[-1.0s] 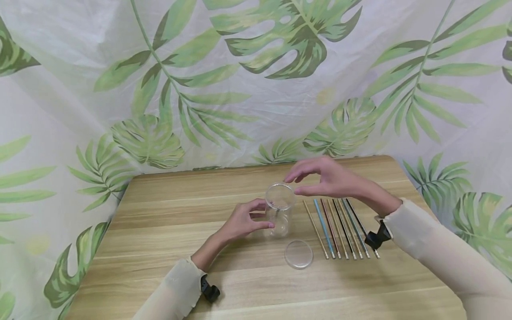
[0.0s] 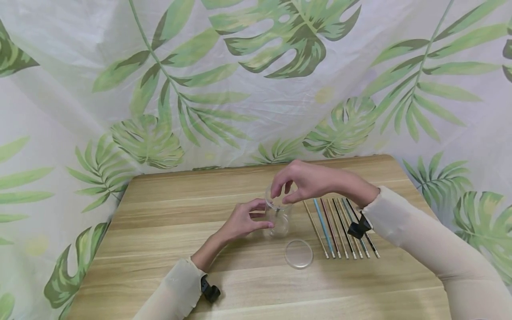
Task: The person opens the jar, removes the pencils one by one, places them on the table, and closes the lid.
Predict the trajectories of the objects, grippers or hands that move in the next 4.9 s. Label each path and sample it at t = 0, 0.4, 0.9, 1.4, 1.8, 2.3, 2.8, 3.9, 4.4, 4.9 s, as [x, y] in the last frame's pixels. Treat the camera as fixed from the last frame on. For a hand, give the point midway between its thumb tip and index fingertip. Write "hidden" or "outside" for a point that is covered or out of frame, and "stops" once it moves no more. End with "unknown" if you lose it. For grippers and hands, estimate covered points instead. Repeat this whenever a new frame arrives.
black pencil: [274, 213] [274, 213] [274, 213] [275, 213] [274, 213] [272, 213] [273, 201] [282, 188] [290, 176] [309, 162]
right hand: [269, 200] [269, 203] [267, 204] [264, 205] [262, 203] [263, 198] [266, 183] [281, 160] [295, 144] [314, 127]

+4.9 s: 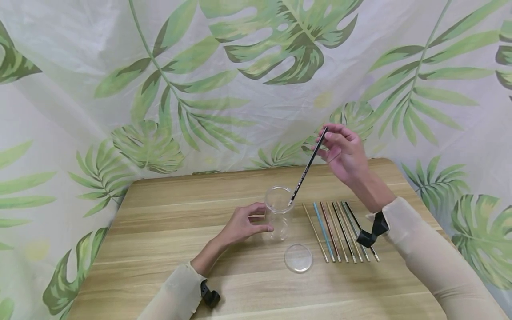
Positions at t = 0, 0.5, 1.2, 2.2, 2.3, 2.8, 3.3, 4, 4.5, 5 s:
black pencil: [308, 166] [322, 168] [343, 193] [367, 205] [368, 208] [372, 219] [371, 225] [369, 228] stops
right hand: [313, 132] [324, 133] [328, 158] [344, 176] [346, 179] [348, 190] [345, 197] stops

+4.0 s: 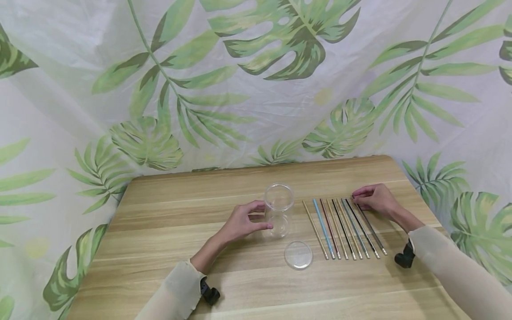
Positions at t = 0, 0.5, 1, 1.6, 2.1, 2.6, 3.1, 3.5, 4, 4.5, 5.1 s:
clear round plastic lid: [298, 255] [298, 255] [298, 255] [298, 255] [298, 255] [299, 255] [300, 252] [311, 228] [317, 200] [303, 192] [284, 194]
right hand: [342, 198] [341, 199] [342, 197] [310, 212] [295, 241] [290, 254] [293, 248] [303, 228] [309, 200] [296, 193] [277, 195]

